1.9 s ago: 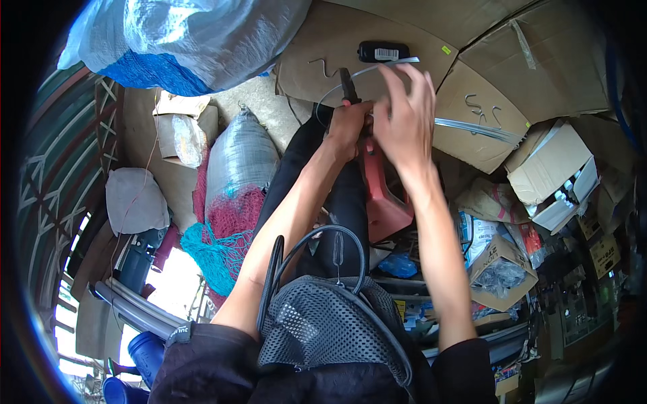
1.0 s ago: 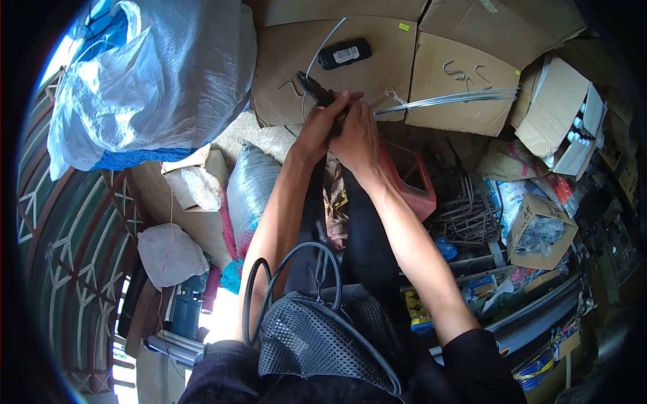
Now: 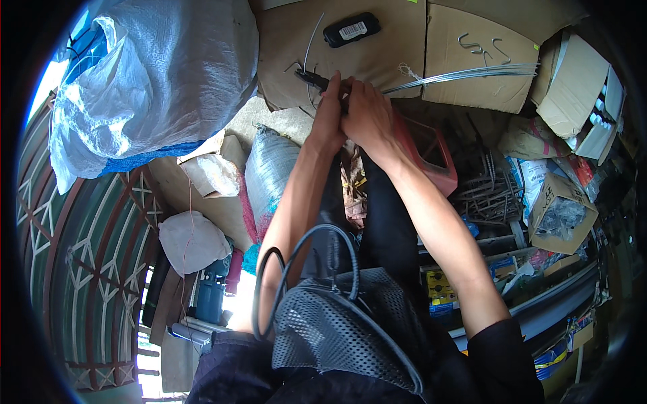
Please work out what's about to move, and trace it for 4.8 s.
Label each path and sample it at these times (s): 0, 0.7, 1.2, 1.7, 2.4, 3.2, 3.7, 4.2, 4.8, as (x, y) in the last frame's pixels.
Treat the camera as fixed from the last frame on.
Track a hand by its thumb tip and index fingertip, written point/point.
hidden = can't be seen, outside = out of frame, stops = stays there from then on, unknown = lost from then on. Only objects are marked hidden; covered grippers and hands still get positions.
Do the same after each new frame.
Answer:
pliers with red and black handles: (326, 85) (348, 96) (336, 89) (338, 80) (326, 75) (376, 88) (415, 114) (434, 188) (441, 262)
short piece of silver wire: (311, 39) (350, 44) (334, 41) (333, 38) (319, 38) (304, 6) hidden hidden (426, 292)
left hand: (337, 75)/(358, 81) (346, 54)/(348, 52) (345, 94)/(362, 98) (355, 79)/(365, 77) (348, 59)/(354, 66) (319, 21)/(312, 6) (312, 26)/(309, 16) (294, 54)/(292, 51) (426, 313)/(426, 277)
right hand: (345, 111)/(355, 91) (344, 106)/(361, 98) (338, 100)/(358, 97) (362, 99)/(370, 92) (353, 82)/(357, 86) (363, 102)/(365, 97) (399, 134)/(394, 113) (419, 208)/(416, 180) (429, 286)/(429, 251)

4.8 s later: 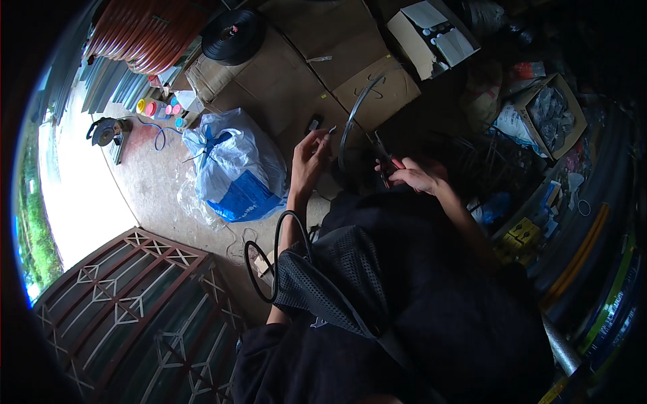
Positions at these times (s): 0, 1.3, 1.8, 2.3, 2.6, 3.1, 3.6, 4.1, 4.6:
pliers with red and black handles: (385, 161) (494, 159) (418, 116) (408, 134) (422, 148) (410, 146) (409, 141) stops
short piece of silver wire: (327, 135) hidden (368, 202) (386, 138) (404, 156) (395, 152) (390, 146) stops
left hand: (328, 137)/(334, 139) (427, 207)/(429, 214) (375, 205)/(384, 206) (390, 144)/(389, 141) (401, 162)/(398, 156) (394, 156)/(392, 152) (386, 150)/(387, 145) stops
right hand: (391, 175)/(380, 164) (494, 176)/(491, 175) (429, 130)/(419, 128) (419, 143)/(403, 137) (435, 156)/(418, 154) (426, 151)/(412, 155) (424, 144)/(412, 151) stops

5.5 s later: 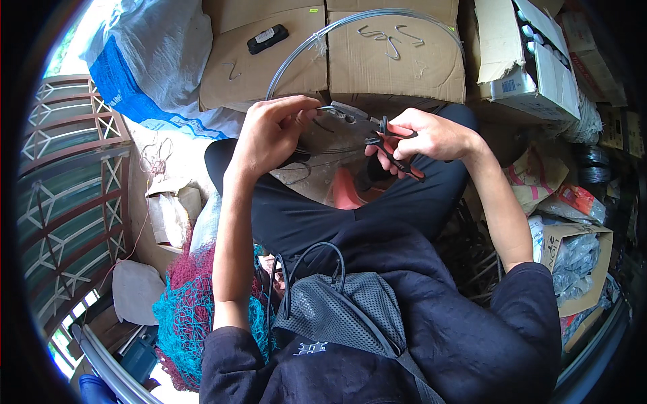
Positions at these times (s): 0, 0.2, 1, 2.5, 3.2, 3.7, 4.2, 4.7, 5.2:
pliers with red and black handles: (376, 131) (377, 130) (383, 134) (371, 151) (400, 101) (387, 107) (378, 149) (373, 141) (372, 134)
short piece of silver wire: (322, 109) (323, 116) (323, 113) (322, 115) (325, 119) (339, 122) (317, 94) (329, 93) (326, 88)
left hand: (310, 111)/(316, 104) (319, 116)/(315, 116) (319, 117)/(314, 117) (320, 115)/(330, 127) (313, 117)/(326, 146) (326, 127)/(342, 135) (310, 105)/(329, 105) (322, 100)/(337, 101) (323, 95)/(337, 97)
right hand: (400, 155)/(377, 157) (378, 131)/(385, 157) (389, 138)/(393, 161) (371, 152)/(379, 178) (380, 123)/(373, 126) (371, 134)/(359, 132) (387, 161)/(357, 153) (377, 153)/(352, 150) (376, 144)/(352, 142)

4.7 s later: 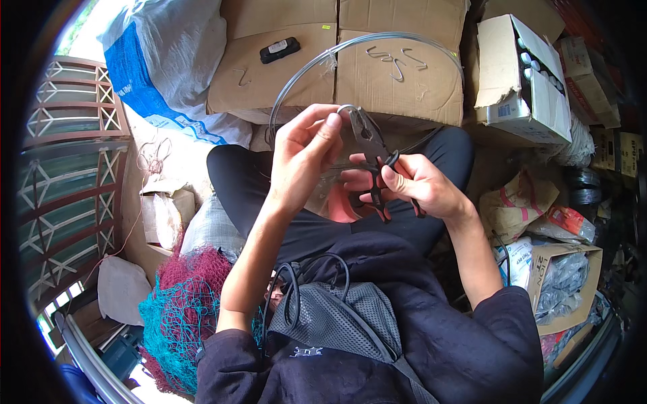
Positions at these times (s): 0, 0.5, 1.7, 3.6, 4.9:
pliers with red and black handles: (377, 157) (376, 150) (361, 151) (395, 117) (404, 106)
short piece of silver wire: (341, 108) (338, 104) (329, 108) (325, 134) (333, 124)
right hand: (381, 167)/(356, 164) (380, 160)/(357, 156) (354, 165)/(345, 171) (377, 130)/(376, 124) (386, 130)/(376, 112)

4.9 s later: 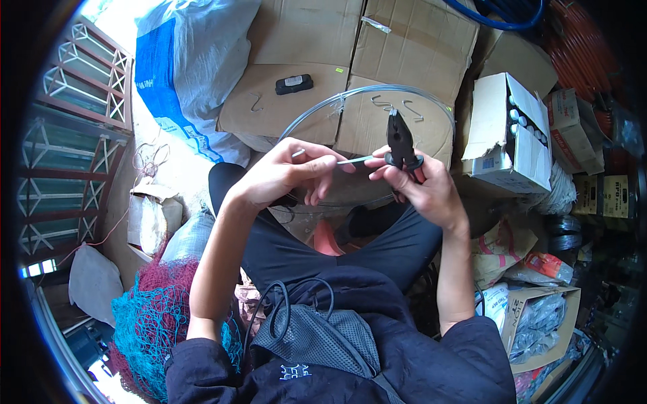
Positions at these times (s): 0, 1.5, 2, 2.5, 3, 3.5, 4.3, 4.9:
pliers with red and black handles: (402, 155) (381, 202) (382, 197) (385, 202) (363, 275) (371, 259) (373, 203) (371, 200)
short piece of silver wire: (341, 163) (329, 179) (332, 180) (335, 187) (340, 242) (339, 219) (329, 183) (325, 178)
left hand: (335, 158)/(347, 172) (332, 184)/(329, 187) (335, 184)/(335, 186) (343, 183)/(342, 190) (342, 247)/(341, 250) (335, 218)/(331, 222) (330, 184)/(326, 190) (328, 179)/(325, 186)
right hand: (385, 173)/(378, 157) (386, 217)/(394, 209) (386, 214)/(394, 204) (387, 221)/(404, 214) (362, 285)/(363, 288) (380, 278)/(372, 277) (390, 225)/(383, 223) (390, 217)/(389, 217)

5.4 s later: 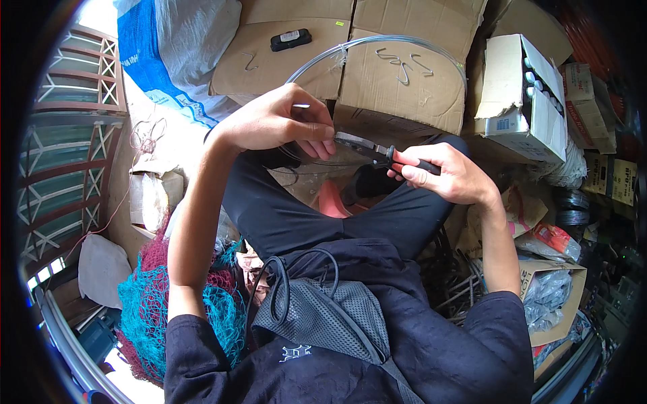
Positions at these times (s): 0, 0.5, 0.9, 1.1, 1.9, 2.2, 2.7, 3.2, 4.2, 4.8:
pliers with red and black handles: (381, 155) (387, 147) (387, 162) (384, 161) (386, 154) (392, 151) (386, 170) (398, 154) stops
short piece of silver wire: (326, 133) (330, 118) (331, 127) (329, 125) (323, 112) (334, 105) (347, 123) (337, 105) (334, 107) (331, 116)
left hand: (332, 134)/(329, 143) (326, 112)/(342, 61) (309, 136)/(333, 117) (316, 132)/(329, 117) (322, 124)/(318, 125) (337, 112)/(331, 91) (349, 100)/(346, 111) (335, 87)/(335, 96) (329, 89)/(329, 96) (329, 99)/(327, 108)
right hand: (402, 175)/(400, 173) (406, 152)/(402, 172) (404, 167)/(393, 184) (401, 169)/(391, 187) (406, 162)/(396, 188) (410, 157)/(401, 178) (406, 180)/(398, 178) (422, 159)/(396, 177) (419, 158)/(399, 179) (412, 159)/(402, 187)

